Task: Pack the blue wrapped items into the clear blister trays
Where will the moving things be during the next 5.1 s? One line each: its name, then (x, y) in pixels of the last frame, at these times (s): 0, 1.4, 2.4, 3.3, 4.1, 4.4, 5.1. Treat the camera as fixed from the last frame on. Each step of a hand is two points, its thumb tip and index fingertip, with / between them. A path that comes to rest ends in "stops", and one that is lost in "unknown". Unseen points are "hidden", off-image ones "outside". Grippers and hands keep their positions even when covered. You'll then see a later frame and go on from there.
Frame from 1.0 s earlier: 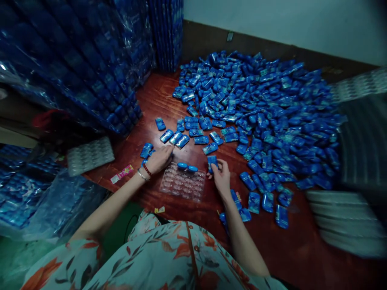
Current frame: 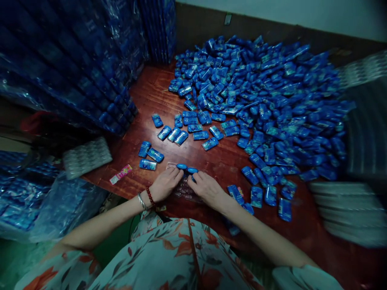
blue wrapped packet: (148, 164) (148, 164) (143, 179) (178, 177) stops
blue wrapped packet: (155, 155) (155, 155) (157, 154) (188, 181) stops
blue wrapped packet: (164, 133) (164, 133) (164, 133) (164, 133) (167, 130) (152, 142) (176, 187)
blue wrapped packet: (181, 138) (181, 138) (181, 138) (181, 138) (181, 138) (191, 144) (192, 191)
left hand: (179, 177)/(184, 173) (113, 199)/(111, 193) (143, 181)/(139, 177) (179, 183)/(183, 180) (168, 132)/(166, 126) (154, 145)/(153, 139) (171, 192)/(179, 187)
right hand: (193, 182)/(188, 179) (193, 176)/(185, 171) (159, 159)/(158, 153) (188, 185)/(181, 182) (181, 141)/(181, 130) (193, 147)/(192, 142) (202, 198)/(192, 194)

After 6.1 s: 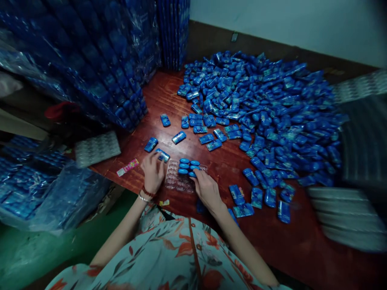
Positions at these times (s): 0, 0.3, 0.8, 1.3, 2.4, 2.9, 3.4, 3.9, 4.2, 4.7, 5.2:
blue wrapped packet: (193, 174) (196, 174) (190, 184) (165, 190) outside outside (225, 193) (196, 173) (194, 172) (198, 170) (198, 170)
blue wrapped packet: (200, 206) (200, 206) (200, 206) (200, 206) (200, 206) (200, 206) (204, 207) (187, 197) (171, 175) (168, 169) (187, 179)
blue wrapped packet: (236, 195) (236, 195) (236, 195) (236, 195) (236, 195) (236, 195) (236, 195) (236, 195) (236, 195) (236, 195) (215, 184)
left hand: (165, 162)/(162, 152) (185, 183)/(176, 163) (184, 193)/(185, 179) (156, 191)/(159, 186) (280, 285)/(281, 282) outside/(274, 285) (207, 216)/(208, 199) (187, 197)/(191, 193) (167, 177)/(169, 172) (166, 169)/(164, 164) (179, 185)/(184, 179)
right hand: (194, 177)/(191, 170) (199, 177)/(199, 172) (195, 183)/(198, 176) (167, 188)/(168, 182) outside outside/(358, 285) (227, 192)/(227, 185) (202, 179)/(192, 173) (194, 179)/(187, 174) (247, 187)/(243, 186) (219, 189)/(215, 182)

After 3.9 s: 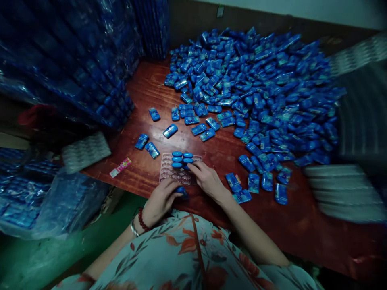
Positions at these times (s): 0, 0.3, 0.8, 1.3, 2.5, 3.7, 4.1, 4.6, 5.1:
blue wrapped packet: (152, 151) (152, 151) (152, 151) (152, 151) (155, 150) (178, 175) (177, 170) stops
blue wrapped packet: (181, 191) (162, 171) (158, 166) (177, 175) (178, 165) stops
blue wrapped packet: (233, 183) (233, 183) (233, 183) (209, 175) (189, 167) stops
blue wrapped packet: (229, 208) (229, 208) (229, 208) hidden (228, 207) (189, 176) (188, 172) stops
blue wrapped packet: (141, 142) (141, 142) (141, 142) (141, 142) (141, 142) (141, 142) (141, 142) (143, 139) (160, 172)
blue wrapped packet: (242, 197) (242, 197) (242, 197) (242, 197) (242, 197) (242, 197) (242, 197) (233, 197) (193, 183)
left hand: (181, 192)/(185, 187) (159, 174)/(161, 168) (157, 165)/(155, 160) (172, 180)/(177, 174) (158, 154)/(151, 142) (173, 182)/(183, 178) (164, 175)/(167, 161) (147, 140)/(141, 132) (157, 177)/(157, 168)
right hand: (196, 171)/(185, 166) (188, 172)/(181, 168) (241, 175)/(238, 173) (213, 180)/(209, 173) (237, 193)/(235, 183) (189, 181)/(183, 177) (215, 186)/(213, 173) (228, 190)/(236, 185) (199, 189)/(197, 182)

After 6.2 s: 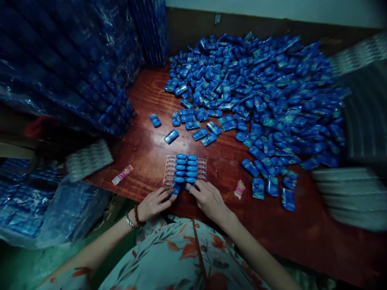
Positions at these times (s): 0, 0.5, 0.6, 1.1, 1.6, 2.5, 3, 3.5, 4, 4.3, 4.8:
blue wrapped packet: (171, 137) (171, 137) (171, 137) (175, 136) (166, 155) (172, 158) (178, 155) stops
blue wrapped packet: (209, 139) (209, 139) (209, 139) (208, 142) (209, 159) (204, 161) (210, 159) stops
bunch of blue wrapped packets: hidden hidden hidden hidden hidden hidden (220, 90) (228, 93) (207, 108) (181, 127) (152, 148)
bunch of blue wrapped packets: hidden hidden hidden hidden hidden hidden (255, 100) (264, 98) (240, 112) (232, 132) (236, 153)
left hand: (169, 202)/(178, 197) (173, 190)/(182, 183) (166, 171)/(172, 164) (178, 138)/(177, 133) (167, 155)/(166, 152) (171, 161)/(176, 159) (180, 145)/(185, 143) (241, 92)/(243, 79) (223, 106)/(226, 92) (199, 122)/(202, 107) (167, 145)/(169, 134)
right hand: (194, 190)/(187, 185) (191, 191)/(188, 179) (200, 180)/(197, 169) (216, 143)/(208, 138) (216, 163)/(211, 157) (209, 162)/(199, 160) (219, 153)/(214, 149) (261, 82)/(262, 83) (225, 103)/(228, 93) (212, 128)/(210, 116) (219, 162)/(215, 154)

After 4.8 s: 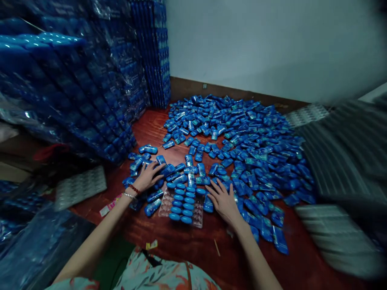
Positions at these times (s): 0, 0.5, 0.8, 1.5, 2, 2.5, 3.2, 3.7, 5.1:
blue wrapped packet: hidden hidden hidden (160, 171) (166, 192) (170, 191) stops
blue wrapped packet: hidden hidden (190, 167) (196, 177) (205, 203) (200, 197) stops
blue wrapped packet: hidden hidden (179, 179) (179, 179) (179, 179) (179, 179) (181, 178) (151, 174) (168, 197)
blue wrapped packet: hidden hidden hidden hidden (208, 183) (208, 183) (209, 184) (216, 204) (200, 204)
left hand: (162, 175)/(165, 165) (171, 177)/(175, 170) (168, 178)/(168, 170) (159, 172)/(158, 169) (161, 195)/(166, 190) (170, 197)/(172, 199) (181, 178)/(180, 173) (155, 176)/(154, 170) (159, 192)/(166, 184)
right hand: (209, 194)/(205, 187) (193, 179)/(187, 174) (198, 179)/(186, 174) (199, 177)/(196, 174) (211, 207)/(208, 202) (202, 201)/(195, 194) (214, 184)/(215, 181) (220, 207)/(219, 199) (208, 198)/(210, 190)

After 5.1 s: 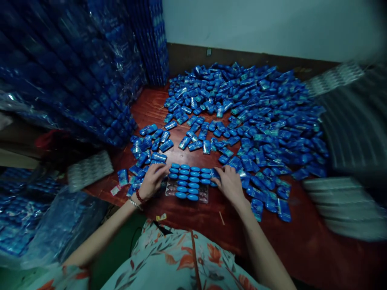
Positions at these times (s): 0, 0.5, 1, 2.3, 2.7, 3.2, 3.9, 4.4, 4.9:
blue wrapped packet: (166, 146) (162, 152) (163, 177) (171, 182) (171, 178) stops
blue wrapped packet: hidden (217, 188) (208, 187) (204, 185) stops
blue wrapped packet: hidden hidden hidden hidden (159, 191) (158, 193) (167, 185) stops
blue wrapped packet: hidden hidden hidden (229, 193) (229, 193) (229, 195) (229, 196) (203, 192) (201, 190)
left hand: (164, 171)/(171, 164) (164, 154)/(161, 150) (165, 181)/(165, 171) (168, 186)/(176, 182) (145, 182)/(147, 178) (160, 197)/(157, 192) (161, 190)/(170, 182) (166, 191)/(175, 186) (156, 184)/(162, 175)
right hand: (213, 175)/(215, 168) (219, 190)/(219, 187) (212, 193)/(206, 184) (209, 190)/(199, 184) (234, 199)/(233, 196) (234, 205)/(236, 205) (230, 202)/(229, 195) (211, 198)/(202, 190) (204, 197)/(201, 186)

